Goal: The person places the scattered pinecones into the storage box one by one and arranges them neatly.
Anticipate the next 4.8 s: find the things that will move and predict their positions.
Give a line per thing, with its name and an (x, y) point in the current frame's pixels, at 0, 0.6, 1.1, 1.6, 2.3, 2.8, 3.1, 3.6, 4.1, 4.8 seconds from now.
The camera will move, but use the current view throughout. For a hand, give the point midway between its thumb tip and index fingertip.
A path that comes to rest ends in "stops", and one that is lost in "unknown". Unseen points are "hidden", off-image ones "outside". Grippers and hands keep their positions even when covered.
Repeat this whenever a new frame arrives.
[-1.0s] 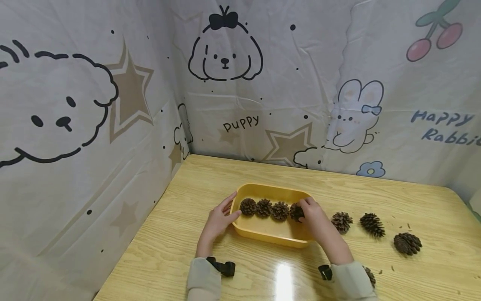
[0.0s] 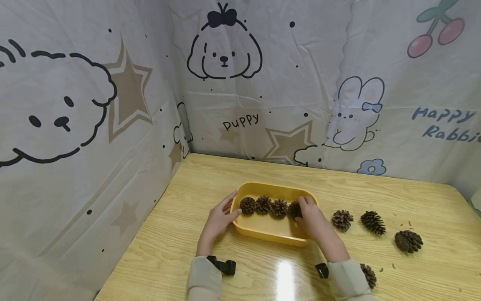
round brown pinecone: (342, 220) (342, 220) (342, 220) (344, 221) (343, 211) (321, 207) (298, 212) (273, 216) (255, 221) (249, 221)
right hand: (296, 209) (321, 198) (341, 209) (338, 214) (338, 207) (317, 205) (295, 209) (268, 213) (253, 216) (246, 218)

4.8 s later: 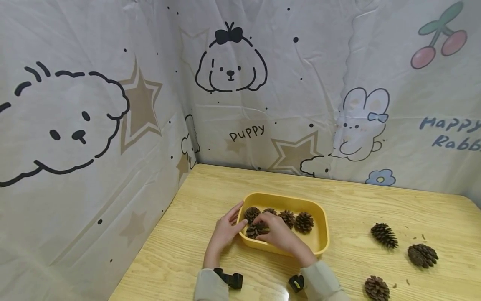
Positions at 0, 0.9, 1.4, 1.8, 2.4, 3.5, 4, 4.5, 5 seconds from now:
round brown pinecone: (377, 288) (377, 288) (377, 288) (377, 288) (377, 288) (381, 278) (372, 259) (341, 238) (306, 230)
right hand: (253, 229) (267, 225) (304, 228) (338, 240) (369, 270) (372, 272) (366, 251) (337, 234) (303, 227)

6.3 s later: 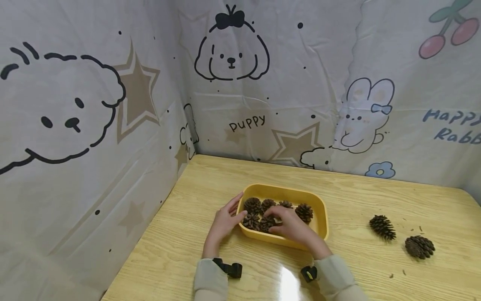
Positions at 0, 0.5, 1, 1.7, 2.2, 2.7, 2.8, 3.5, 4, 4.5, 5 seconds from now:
elongated dark pinecone: (383, 227) (383, 227) (383, 227) (383, 227) (383, 227) (384, 226) (384, 226) (383, 226) (371, 216) (349, 209) (320, 212)
right hand: (265, 222) (265, 219) (279, 219) (331, 209) (366, 212) (381, 216) (382, 218) (380, 221) (368, 213) (345, 207) (316, 210)

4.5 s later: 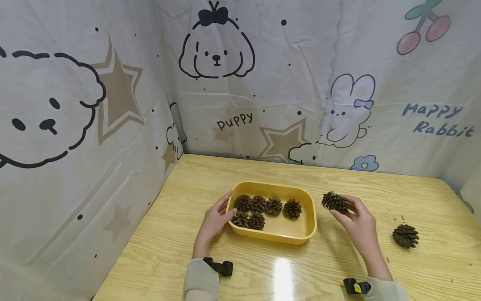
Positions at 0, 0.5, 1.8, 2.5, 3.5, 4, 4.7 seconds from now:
elongated dark pinecone: (335, 202) (308, 207) (273, 222) stops
right hand: (331, 201) (304, 205) (270, 221) (269, 219) (320, 206) (363, 209) (413, 214)

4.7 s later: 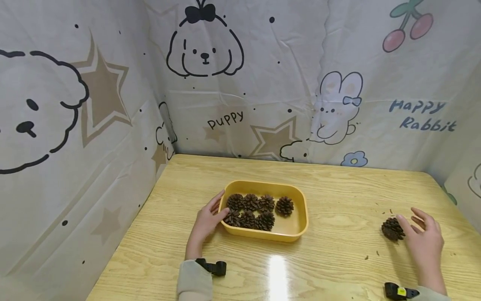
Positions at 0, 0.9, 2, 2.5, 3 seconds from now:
large dark pinecone: (393, 229) (393, 230) (350, 208) (311, 208) (292, 216)
right hand: (400, 208) (392, 215) (348, 200) (311, 202) (287, 212)

